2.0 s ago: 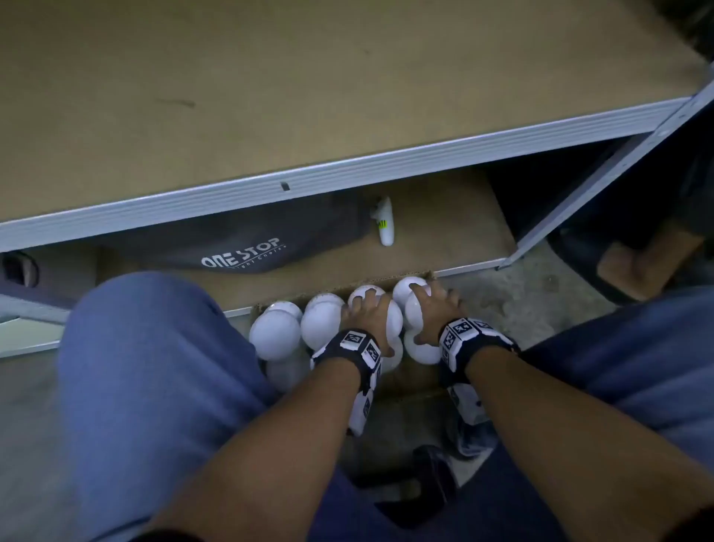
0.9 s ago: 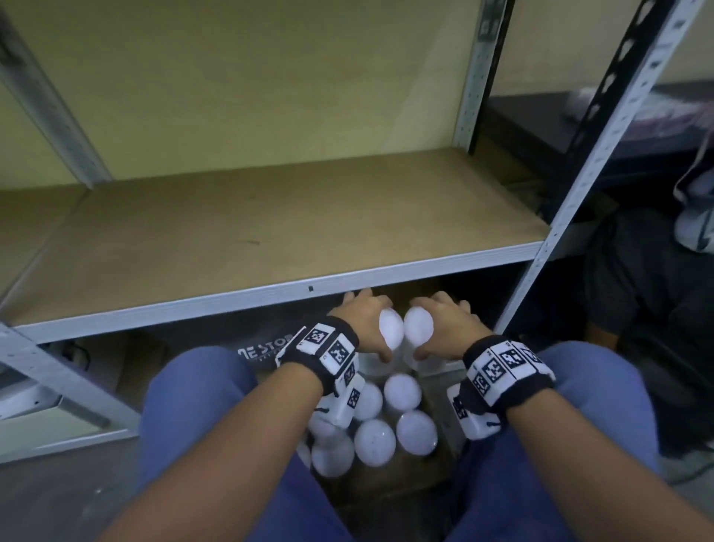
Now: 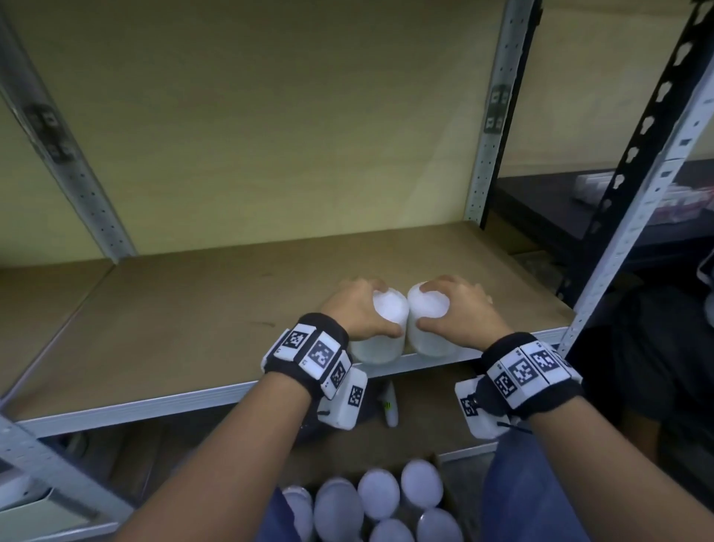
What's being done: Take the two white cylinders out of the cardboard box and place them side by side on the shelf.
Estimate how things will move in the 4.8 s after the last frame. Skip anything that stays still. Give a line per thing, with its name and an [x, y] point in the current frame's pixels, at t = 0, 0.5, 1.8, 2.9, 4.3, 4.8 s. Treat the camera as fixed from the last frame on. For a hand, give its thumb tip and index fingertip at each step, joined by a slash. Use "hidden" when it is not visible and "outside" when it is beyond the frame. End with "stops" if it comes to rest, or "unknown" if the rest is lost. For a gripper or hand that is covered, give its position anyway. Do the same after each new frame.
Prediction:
white cylinder: [383, 325] [386, 322] [393, 274] [402, 224] [395, 230] [395, 230]
white cylinder: [431, 317] [431, 313] [429, 271] [429, 227] stops
left hand: [401, 331]/[386, 288] [410, 329]/[389, 286] [389, 267]/[400, 259] [399, 223]/[410, 221] [345, 445]/[342, 420] [302, 522]/[293, 479]
right hand: [415, 324]/[418, 290] [416, 323]/[426, 281] [439, 268]/[434, 259] [436, 221]/[433, 217] [379, 437]/[376, 429] [338, 496]/[341, 472]

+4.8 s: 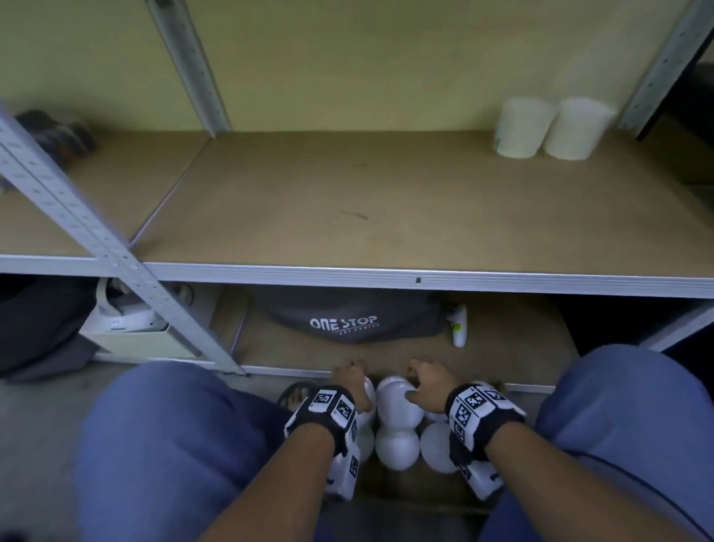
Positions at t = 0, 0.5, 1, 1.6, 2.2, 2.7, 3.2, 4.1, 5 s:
white cylinder: [364, 399] [356, 392] [368, 394] [382, 339] [425, 230] [427, 219] [432, 219] [424, 158] [429, 123]
white cylinder: [398, 402] [394, 406] [401, 402] [428, 340] [495, 234] [479, 227] [483, 225] [464, 166] [463, 126]
left hand: [370, 404]/[364, 368] [367, 433]/[360, 369] [372, 419]/[369, 372] [379, 372]/[390, 298] [439, 247]/[433, 173] [447, 229]/[428, 182] [440, 222]/[442, 204] [412, 150]/[428, 144] [422, 114]/[430, 108]
right hand: [406, 392]/[409, 372] [386, 433]/[388, 377] [397, 426]/[393, 374] [427, 378]/[418, 310] [492, 256]/[499, 195] [478, 230]/[486, 191] [504, 227]/[496, 210] [488, 155]/[477, 148] [482, 117]/[474, 114]

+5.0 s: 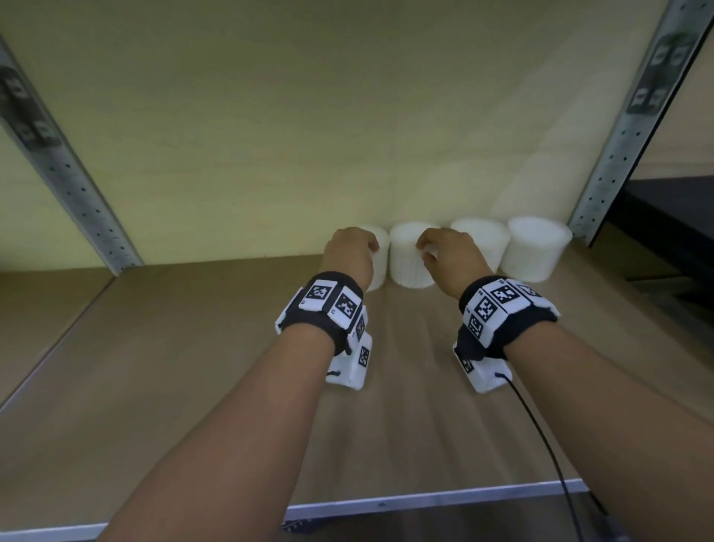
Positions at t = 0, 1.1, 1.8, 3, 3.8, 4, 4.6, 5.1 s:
white cylinder: outside outside outside outside outside [363, 508] [312, 461] [316, 472]
white cylinder: outside outside outside outside outside [471, 496] [394, 444] [398, 455]
left hand: [363, 251]/[372, 241] outside/[514, 541] outside outside outside/[439, 503] outside/[368, 434] [341, 493]/[313, 419] [319, 482]/[320, 455]
right hand: [432, 252]/[422, 245] outside outside outside outside/[505, 498] [447, 538]/[439, 422] [367, 466]/[374, 387] [411, 462]/[400, 424]

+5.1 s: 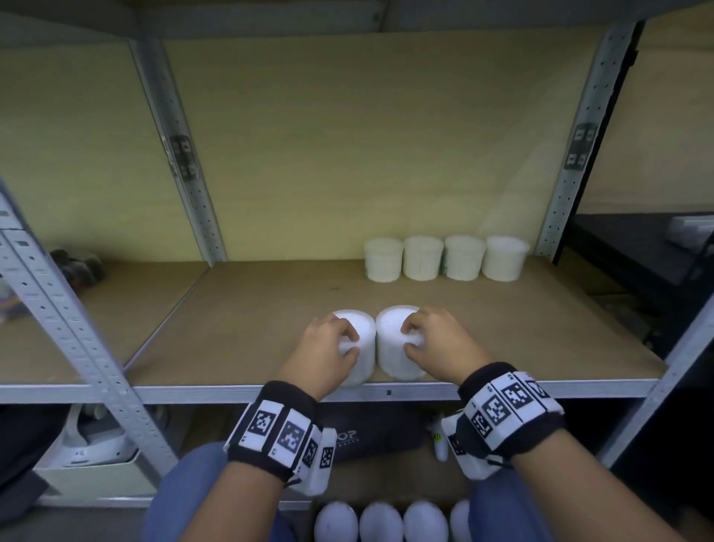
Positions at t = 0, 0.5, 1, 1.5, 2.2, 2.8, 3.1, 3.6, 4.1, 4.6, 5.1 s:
white cylinder: [355, 346] [343, 335] [310, 302] [303, 275] [313, 260] [307, 261] stops
white cylinder: [399, 342] [387, 330] [348, 297] [334, 273] [340, 260] stops
left hand: [358, 342]/[358, 335] [343, 330]/[344, 323] [306, 297]/[308, 292] [298, 268]/[300, 265] [308, 252]/[311, 251] [317, 261]/[314, 247] [330, 280]/[329, 263] [366, 397]/[363, 370] [377, 523]/[370, 496] outside/[353, 539] outside
right hand: [406, 341]/[401, 327] [392, 330]/[388, 318] [348, 294]/[346, 287] [333, 268]/[332, 263] [343, 254]/[341, 254] [343, 256]/[343, 246] [362, 284]/[358, 271] [403, 393]/[401, 374] [412, 504]/[411, 494] outside outside

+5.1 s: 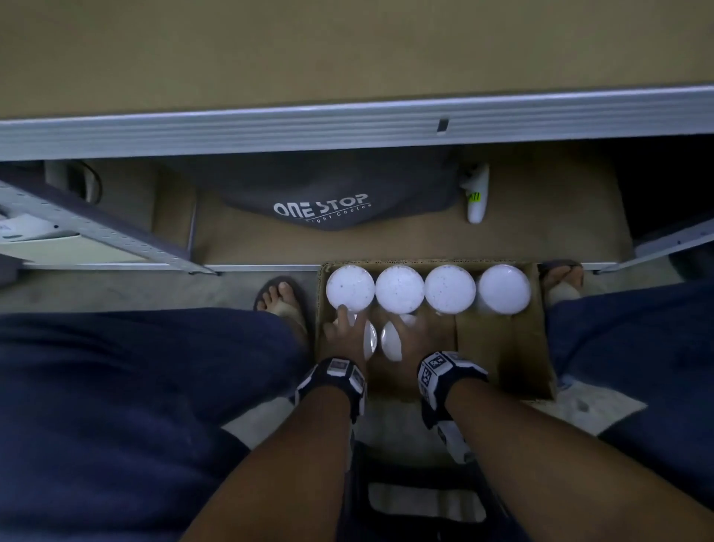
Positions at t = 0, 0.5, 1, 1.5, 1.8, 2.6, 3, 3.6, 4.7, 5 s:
white cylinder: [363, 339] [369, 336] [420, 313] [532, 234] [554, 92] outside outside outside outside outside
white cylinder: [396, 340] [405, 338] [466, 309] [689, 226] outside outside outside outside outside outside
left hand: [368, 381]/[367, 345] [384, 359]/[370, 308] [431, 349]/[427, 275] [566, 284]/[575, 108] [647, 78]/outside outside outside outside outside outside
right hand: [371, 356]/[385, 315] [396, 356]/[400, 324] [464, 332]/[467, 269] [663, 296]/[704, 106] outside outside outside outside outside outside

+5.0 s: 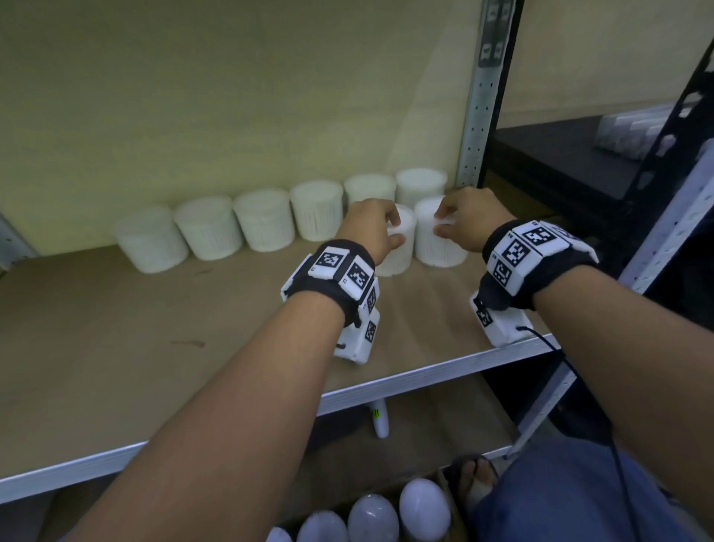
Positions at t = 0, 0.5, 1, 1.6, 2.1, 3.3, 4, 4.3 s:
white cylinder: [373, 520] [373, 520] [373, 520] [373, 520] [373, 520] [383, 524] [378, 489] [362, 484]
white cylinder: [424, 510] [424, 510] [424, 510] [424, 510] [424, 510] [416, 507] [410, 487] [398, 490]
left hand: [404, 234]/[395, 222] [404, 223]/[396, 212] [409, 225]/[396, 197] [426, 419]/[416, 381] [386, 539]/[374, 504] outside/[388, 496] outside/[376, 459] outside/[354, 455]
right hand: [436, 226]/[440, 213] [435, 216]/[438, 205] [447, 235]/[441, 208] [447, 413]/[443, 395] [439, 526]/[433, 500] [425, 540]/[407, 483] [409, 529]/[396, 451] [402, 529]/[379, 444]

